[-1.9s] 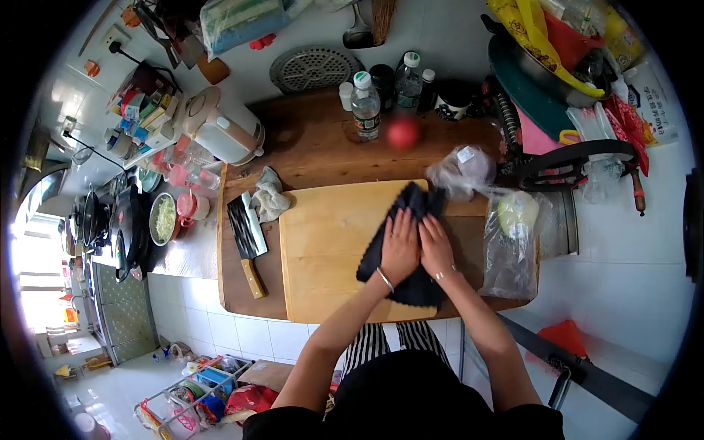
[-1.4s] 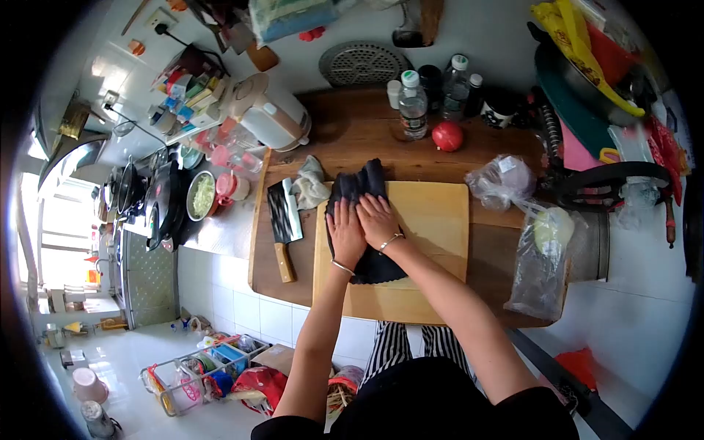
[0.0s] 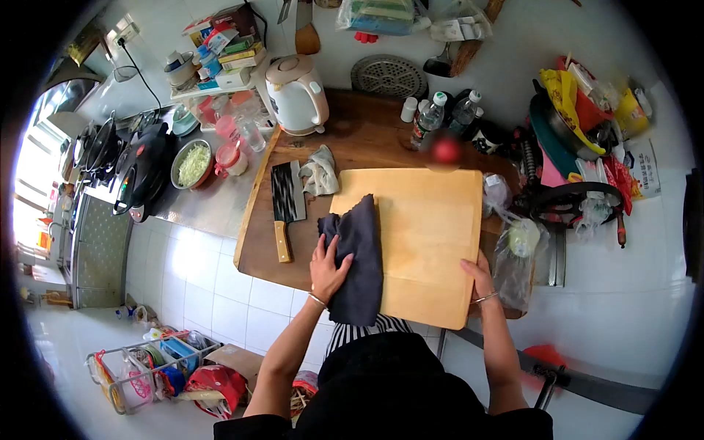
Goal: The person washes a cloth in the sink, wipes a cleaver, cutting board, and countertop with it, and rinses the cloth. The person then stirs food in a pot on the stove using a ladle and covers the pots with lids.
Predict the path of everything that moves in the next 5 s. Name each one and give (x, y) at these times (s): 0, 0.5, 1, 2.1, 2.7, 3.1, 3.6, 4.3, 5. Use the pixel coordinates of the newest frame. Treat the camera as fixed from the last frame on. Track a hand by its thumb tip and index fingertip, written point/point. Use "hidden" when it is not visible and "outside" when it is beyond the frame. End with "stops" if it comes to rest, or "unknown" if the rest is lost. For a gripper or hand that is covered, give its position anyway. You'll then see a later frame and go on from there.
dark navy cloth: (355, 260) (394, 256) (378, 246) stops
wooden cutting board: (405, 244) (467, 232) (471, 230) (596, 344) (601, 292) (601, 278) (605, 279) (607, 276) (607, 269)
left hand: (350, 258)/(336, 238) (379, 252)/(383, 242) (449, 248)/(448, 224) unknown
right hand: (465, 261)/(461, 245) (508, 276)/(521, 215) (507, 253)/(485, 240) (572, 368)/(570, 351) (597, 319)/(593, 306) (603, 307)/(599, 293) (613, 323)/(612, 307) (598, 331)/(596, 323) (594, 304)/(595, 308)

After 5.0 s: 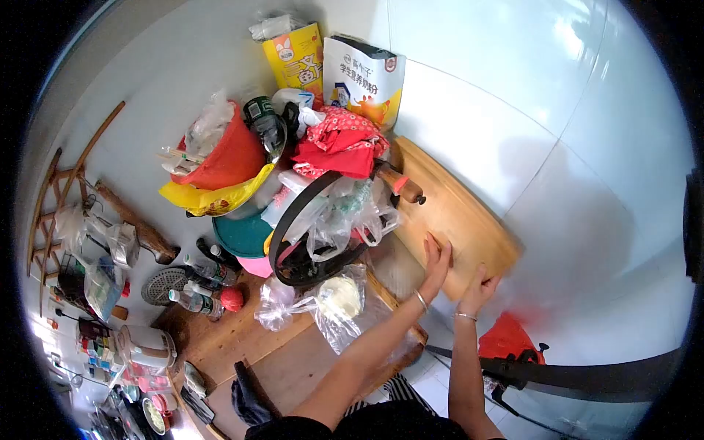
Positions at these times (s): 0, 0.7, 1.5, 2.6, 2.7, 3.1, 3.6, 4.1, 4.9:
dark navy cloth: (249, 398) (249, 398) (242, 404) (289, 399) (326, 426) (230, 377) (215, 374) (215, 374) (301, 426)
wooden cutting board: (453, 220) (448, 207) (445, 218) stops
purple onion in plastic bag: (277, 301) (277, 301) (277, 301) (277, 301) (277, 301) (277, 301) (285, 293) (291, 302) (291, 302)
left hand: (450, 244)/(428, 234) (443, 243)/(442, 232) (257, 413)/(235, 402) (299, 416)/(297, 407) (332, 437)/(340, 433) (243, 389)/(237, 375) (291, 304)/(269, 286) (261, 338)/(242, 321) (313, 415)/(315, 411)
right hand: (481, 267)/(493, 260) (457, 274)/(482, 263) (249, 411)/(238, 395) (288, 400)/(304, 393) (334, 422)/(354, 419) (309, 373)/(306, 367) (333, 331)/(335, 301) (352, 322)/(338, 298) (314, 391)/(309, 384)

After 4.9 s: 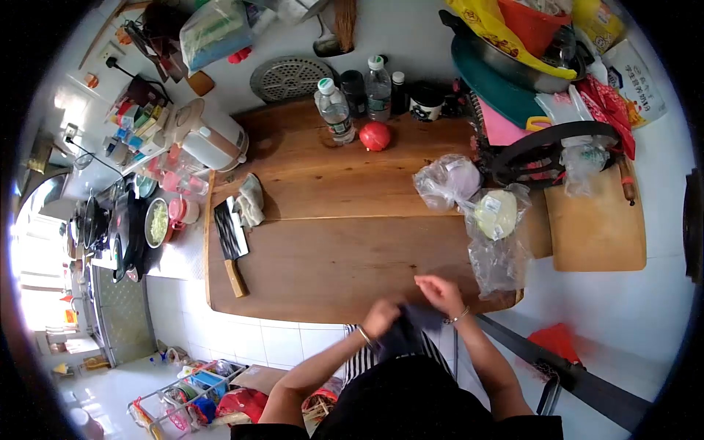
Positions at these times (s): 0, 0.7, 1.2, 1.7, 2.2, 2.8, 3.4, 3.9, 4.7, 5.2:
dark navy cloth: (407, 328) (411, 261) (348, 324) (218, 290) (201, 295) (198, 285) (193, 289) (230, 255) (267, 271) (227, 261)
cleaver with wooden handle: (230, 239) (230, 239) (230, 239) (230, 239) (230, 239) (231, 237) (243, 253) (296, 273) (281, 251) (294, 273)
left hand: (398, 315)/(403, 311) (412, 267)/(417, 241) (357, 328)/(360, 315) (242, 286)/(239, 271) (197, 297)/(201, 289) (206, 281)/(217, 275) (223, 302)/(232, 287) (280, 265)/(262, 234) (248, 249)/(258, 242) (219, 239)/(250, 230)
right hand: (421, 289)/(418, 278) (412, 267)/(416, 241) (361, 328)/(360, 310) (243, 289)/(242, 272) (221, 280)/(236, 267) (227, 278)/(236, 263) (251, 302)/(252, 291) (287, 316)/(290, 303) (296, 283)/(288, 305) (314, 310)/(306, 329)

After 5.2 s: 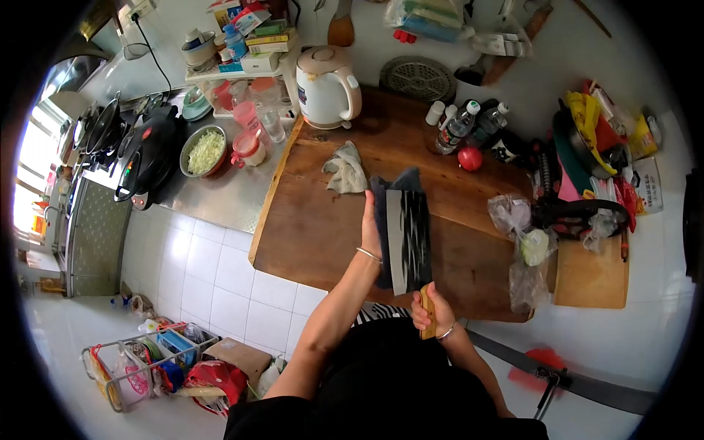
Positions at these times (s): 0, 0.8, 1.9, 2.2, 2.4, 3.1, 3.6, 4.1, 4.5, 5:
dark navy cloth: (387, 214) (373, 226) (420, 243) stops
cleaver with wooden handle: (410, 247) (404, 255) (511, 210) (540, 156) (550, 111) hidden hidden hidden hidden (514, 116)
left hand: (367, 190)/(412, 194) (343, 193)/(380, 188) (502, 211)/(517, 194) (535, 163)/(536, 157) (550, 116)/(547, 110) (530, 96)/(532, 88) (520, 91)/(531, 102) (518, 99)/(530, 110) (518, 110)/(524, 123) (504, 169)/(505, 171)
right hand: (433, 283)/(418, 301) (434, 283)/(421, 301) (533, 232)/(538, 221) (570, 155)/(569, 151) (574, 101)/(574, 101) (541, 85)/(538, 82) (531, 100)/(530, 98) (521, 110)/(522, 110) (524, 108)/(524, 107) (524, 121)/(522, 119)

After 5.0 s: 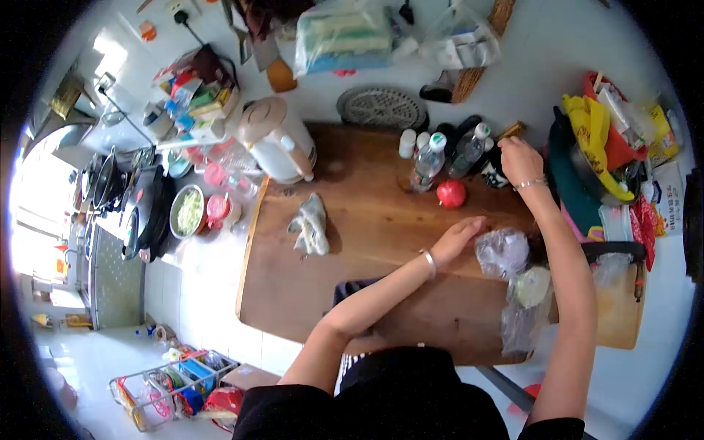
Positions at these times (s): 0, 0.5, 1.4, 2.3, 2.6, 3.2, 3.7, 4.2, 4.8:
dark navy cloth: (354, 295) (360, 305) (250, 266) (271, 366) (224, 267) (234, 271) (311, 359) (343, 274) (409, 224)
left hand: (477, 222)/(484, 218) (364, 322)/(366, 299) (258, 264)/(258, 251) (269, 364)/(273, 359) (212, 267)/(214, 255) (239, 273)/(238, 258) (303, 364)/(308, 360) (349, 300)/(342, 282) (413, 244)/(408, 221)
right hand: (506, 149)/(504, 146) (337, 270)/(336, 245) (255, 279)/(249, 257) (282, 373)/(270, 359) (248, 322)/(245, 317) (229, 282)/(233, 265) (319, 375)/(320, 368) (333, 320)/(339, 300) (439, 203)/(468, 190)

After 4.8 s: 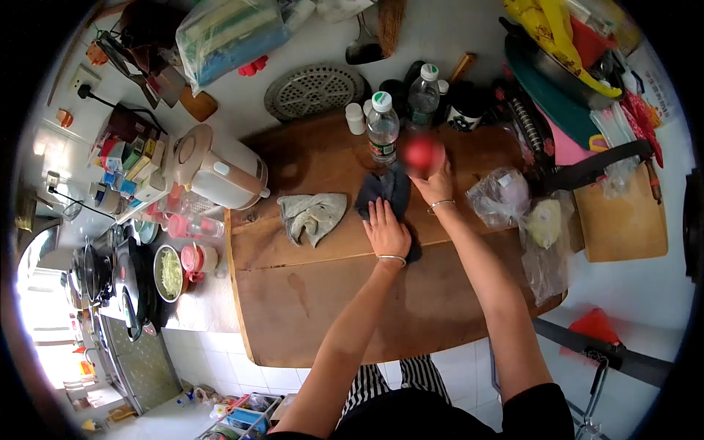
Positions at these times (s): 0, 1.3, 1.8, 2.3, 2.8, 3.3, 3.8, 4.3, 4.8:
dark navy cloth: (386, 203) (392, 187) (449, 203) (453, 310) (449, 305) (451, 304) (449, 302) (418, 262) (428, 189)
red tomato: (421, 154) (434, 144) (434, 144) (434, 144) (436, 142) (451, 145) (434, 145) stops
left hand: (398, 224)/(384, 201) (400, 208)/(386, 184) (444, 220)/(445, 204) (434, 315)/(443, 309) (436, 315)/(444, 308) (435, 314)/(443, 307) (436, 314)/(444, 307) (406, 274)/(410, 256) (427, 205)/(429, 186)
right hand: (411, 169)/(437, 143) (433, 222)/(435, 219) (437, 221)/(447, 200) (438, 171)/(464, 142) (421, 140)/(441, 127) (462, 126)/(440, 137) (422, 150)/(434, 129) (439, 201)/(444, 182) (428, 214)/(435, 193)

